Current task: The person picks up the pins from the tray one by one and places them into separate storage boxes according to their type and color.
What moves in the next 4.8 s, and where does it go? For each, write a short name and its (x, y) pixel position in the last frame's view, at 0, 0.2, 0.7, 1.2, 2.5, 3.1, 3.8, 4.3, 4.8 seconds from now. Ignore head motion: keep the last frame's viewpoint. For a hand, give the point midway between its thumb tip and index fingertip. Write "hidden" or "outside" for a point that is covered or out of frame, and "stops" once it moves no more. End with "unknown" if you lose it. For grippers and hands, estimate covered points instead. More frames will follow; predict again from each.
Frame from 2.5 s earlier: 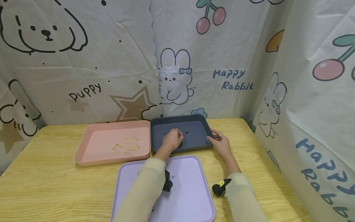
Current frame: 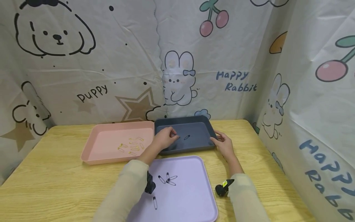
black safety pin: (155, 203) (155, 203) (155, 203) (155, 203) (155, 202) (159, 195) (164, 159) (171, 148) hidden
left hand: (177, 135) (176, 137) (173, 145) (167, 156) (154, 195) (153, 190) (159, 158) (167, 147) (171, 142)

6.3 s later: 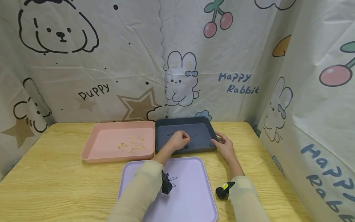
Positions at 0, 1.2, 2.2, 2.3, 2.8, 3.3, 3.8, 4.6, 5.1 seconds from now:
left hand: (188, 139) (187, 141) (187, 140) (186, 140) (186, 138) (185, 138) (183, 140) (178, 143) (173, 147)

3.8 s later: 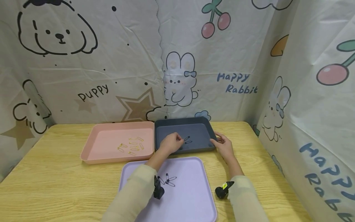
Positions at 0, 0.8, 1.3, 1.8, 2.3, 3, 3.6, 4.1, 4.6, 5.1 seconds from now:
black safety pin: (161, 180) (161, 180) (161, 180) (161, 180) (161, 180) (162, 181) (162, 159) (165, 141) (166, 137) (163, 139)
left hand: (182, 140) (177, 143) (173, 147) (169, 156) (161, 174) (158, 177) (158, 158) (162, 140) (163, 138) (161, 137)

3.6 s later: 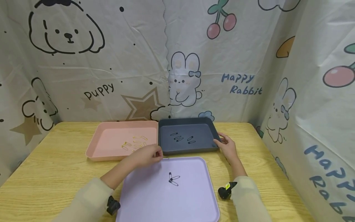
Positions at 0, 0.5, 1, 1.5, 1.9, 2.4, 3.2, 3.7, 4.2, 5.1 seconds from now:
black safety pin: (166, 158) (168, 140) (169, 137) (166, 138) stops
left hand: (162, 157) (166, 139) (167, 137) (164, 136) (164, 136) (164, 136) (164, 140) (164, 142) (163, 150) (169, 178)

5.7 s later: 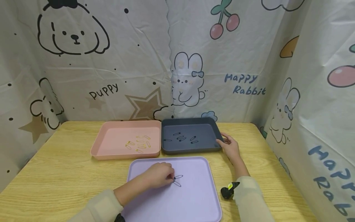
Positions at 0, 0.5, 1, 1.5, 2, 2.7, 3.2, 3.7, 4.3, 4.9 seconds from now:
black safety pin: (177, 183) (179, 183) (180, 184) (181, 172) (177, 157) hidden hidden hidden hidden hidden
left hand: (172, 178) (173, 179) (172, 179) (175, 170) (172, 155) (166, 143) (168, 140) (172, 141) stops

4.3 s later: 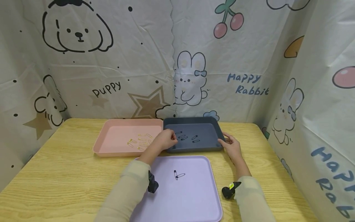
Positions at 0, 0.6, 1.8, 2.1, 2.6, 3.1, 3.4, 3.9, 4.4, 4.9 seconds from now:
left hand: (175, 141) (174, 141) (173, 142) (172, 144) (171, 150) (172, 161) (173, 168) (176, 175) stops

